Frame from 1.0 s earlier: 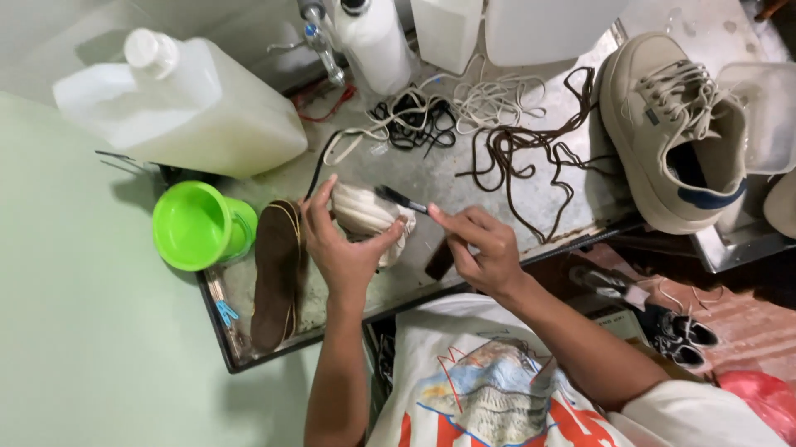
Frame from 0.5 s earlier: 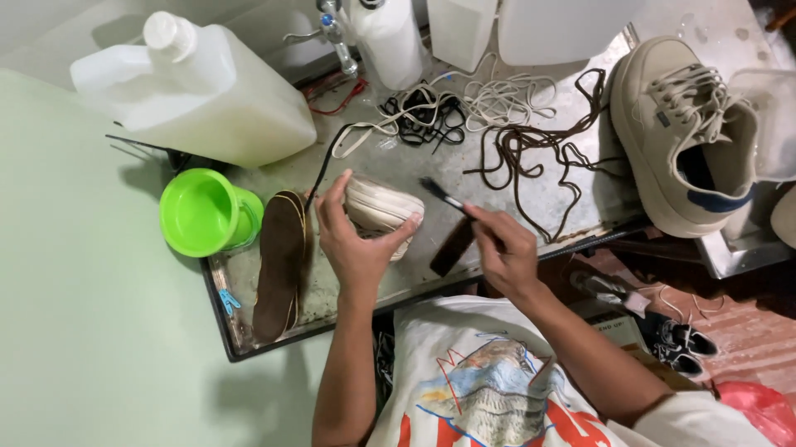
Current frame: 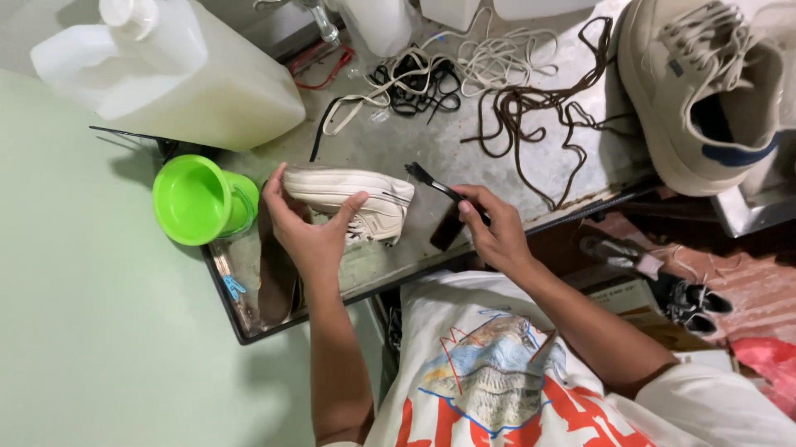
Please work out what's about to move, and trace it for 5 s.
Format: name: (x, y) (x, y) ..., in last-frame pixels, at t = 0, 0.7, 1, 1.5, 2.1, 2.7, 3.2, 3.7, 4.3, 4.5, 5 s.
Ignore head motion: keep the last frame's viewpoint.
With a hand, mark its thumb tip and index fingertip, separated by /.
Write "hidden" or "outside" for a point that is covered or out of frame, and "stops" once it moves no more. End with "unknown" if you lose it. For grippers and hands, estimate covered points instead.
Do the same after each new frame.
white sneaker with brown sole: (351, 201) (349, 204) (350, 204) (348, 207) (343, 213) (341, 216) (347, 235) (351, 238) (328, 244) (324, 242) (319, 244)
black toothbrush: (439, 187) (428, 204) (413, 198) (423, 195) (415, 202) (445, 186) (471, 185) (477, 179) (442, 181) (398, 203) (438, 168)
brown rectangular scrub brush: (448, 228) (448, 228) (448, 228) (448, 228) (448, 228) (448, 228) (448, 228) (448, 228) (448, 228) (448, 228) (484, 179)
left hand: (369, 192)/(282, 164) (359, 182)/(275, 177) (353, 192)/(270, 191) (352, 202)/(273, 202) (340, 212)/(265, 209) (334, 220)/(261, 218) (348, 271)/(273, 245) (354, 275)/(278, 249) (309, 247)/(248, 253) (298, 244)/(247, 253) (281, 243)/(229, 248)
right hand: (464, 199)/(452, 185) (441, 226)/(431, 205) (434, 222)/(421, 198) (444, 219)/(425, 196) (440, 223)/(418, 197) (462, 209)/(449, 186) (469, 220)/(480, 190) (480, 211)/(487, 182) (467, 205)/(453, 185) (423, 213)/(414, 211) (455, 192)/(451, 181)

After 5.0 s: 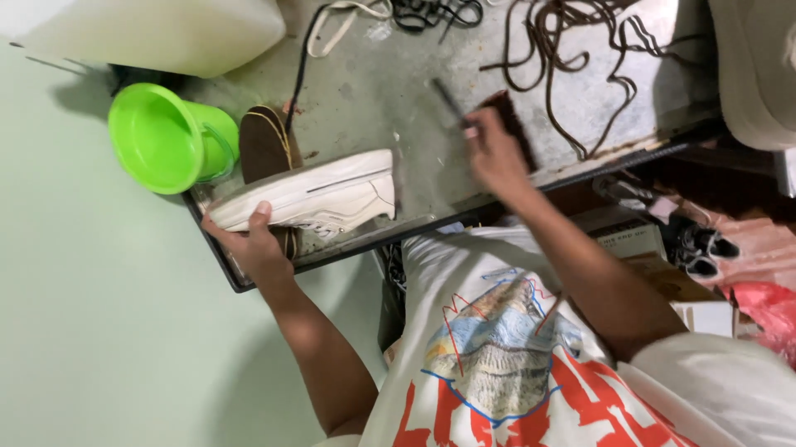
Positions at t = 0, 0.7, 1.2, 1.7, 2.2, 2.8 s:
white sneaker with brown sole: (311, 195) (309, 190) (316, 184) (319, 181) (324, 180) (323, 174)
black toothbrush: (451, 104) (343, 161) (364, 155) (394, 157) (405, 157) (470, 161)
brown rectangular scrub brush: (512, 128) (550, 109) stops
left hand: (266, 195)/(208, 199) (313, 184)/(224, 174) (326, 177)/(231, 163) (329, 170)/(233, 155) (332, 163)/(232, 148) (328, 162)/(235, 147)
right hand: (471, 136)/(467, 122) (358, 157)/(372, 176) (374, 151)/(393, 175) (396, 155)/(411, 178) (410, 150)/(421, 168) (484, 159)/(487, 168)

